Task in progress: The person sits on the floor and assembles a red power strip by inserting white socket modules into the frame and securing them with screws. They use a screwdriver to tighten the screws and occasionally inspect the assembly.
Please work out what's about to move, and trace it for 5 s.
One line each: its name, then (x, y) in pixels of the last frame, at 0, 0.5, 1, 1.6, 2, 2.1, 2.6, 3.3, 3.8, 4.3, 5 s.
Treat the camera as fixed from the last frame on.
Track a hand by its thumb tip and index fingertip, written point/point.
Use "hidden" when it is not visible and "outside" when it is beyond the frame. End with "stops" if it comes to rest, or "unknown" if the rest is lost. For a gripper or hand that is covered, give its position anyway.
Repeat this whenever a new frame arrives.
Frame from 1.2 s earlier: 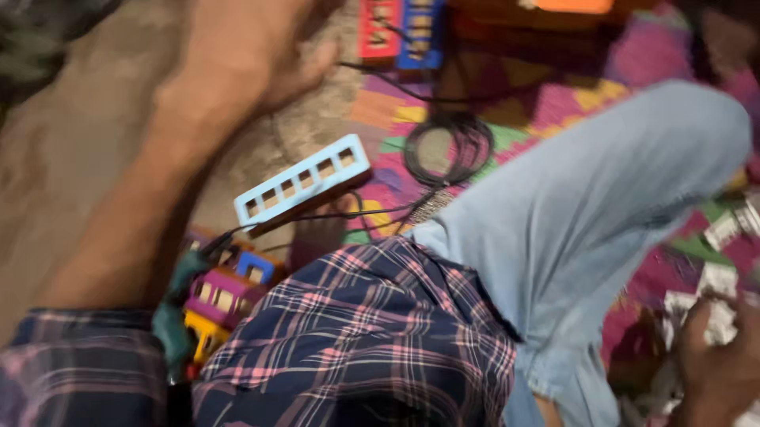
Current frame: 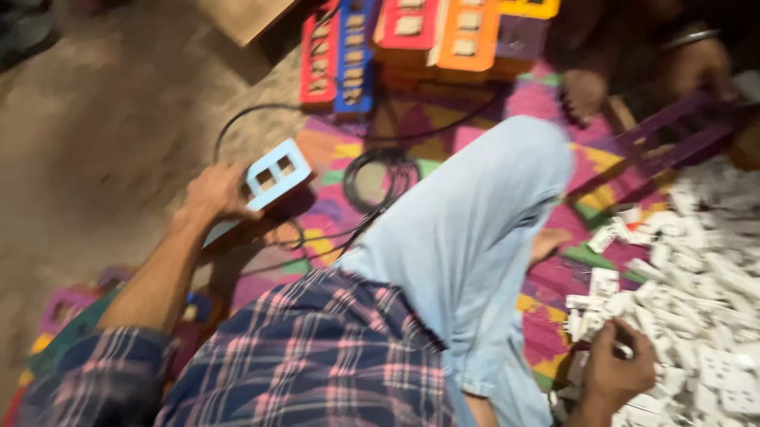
wooden switch box with light blue faceplate: (255, 195) (239, 231) (290, 213) stops
left hand: (261, 219)/(252, 164) (274, 179)/(264, 148) (512, 171)/(517, 166) (612, 297)/(639, 303) (630, 289)/(650, 288) (634, 281)/(657, 280) (621, 318)/(662, 305) (657, 343)/(689, 330) (630, 291)/(645, 301) (601, 283)/(595, 282) (600, 276)/(598, 280)
right hand: (610, 319)/(615, 316) (621, 331)/(629, 328) (616, 344)/(623, 339) (572, 335)/(595, 319) (599, 346)/(616, 341) (609, 354)/(627, 350) (570, 363)/(613, 337) (606, 380)/(638, 362) (620, 361)/(644, 349) (566, 303)/(571, 292) (535, 286)/(544, 283)

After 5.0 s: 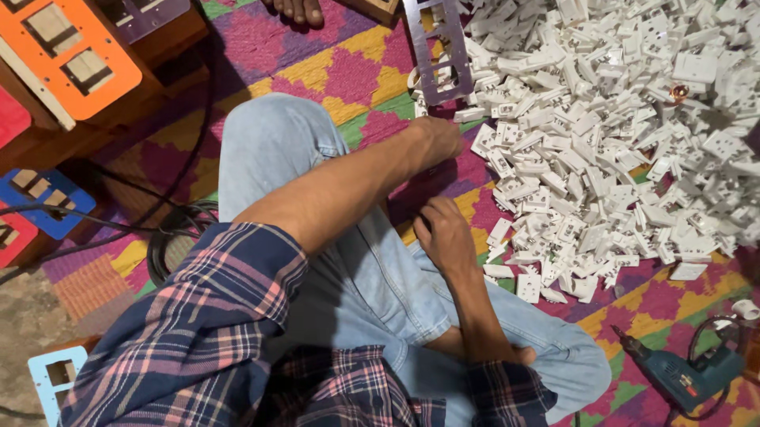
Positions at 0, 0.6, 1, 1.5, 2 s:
left hand: (448, 152)/(449, 155) (416, 178)/(414, 173) (421, 233)/(435, 220) (417, 256)/(427, 245) (494, 348)/(474, 401)
right hand: (412, 213)/(417, 204) (434, 222)/(438, 210) (463, 269)/(475, 251) (539, 424)/(551, 410) outside

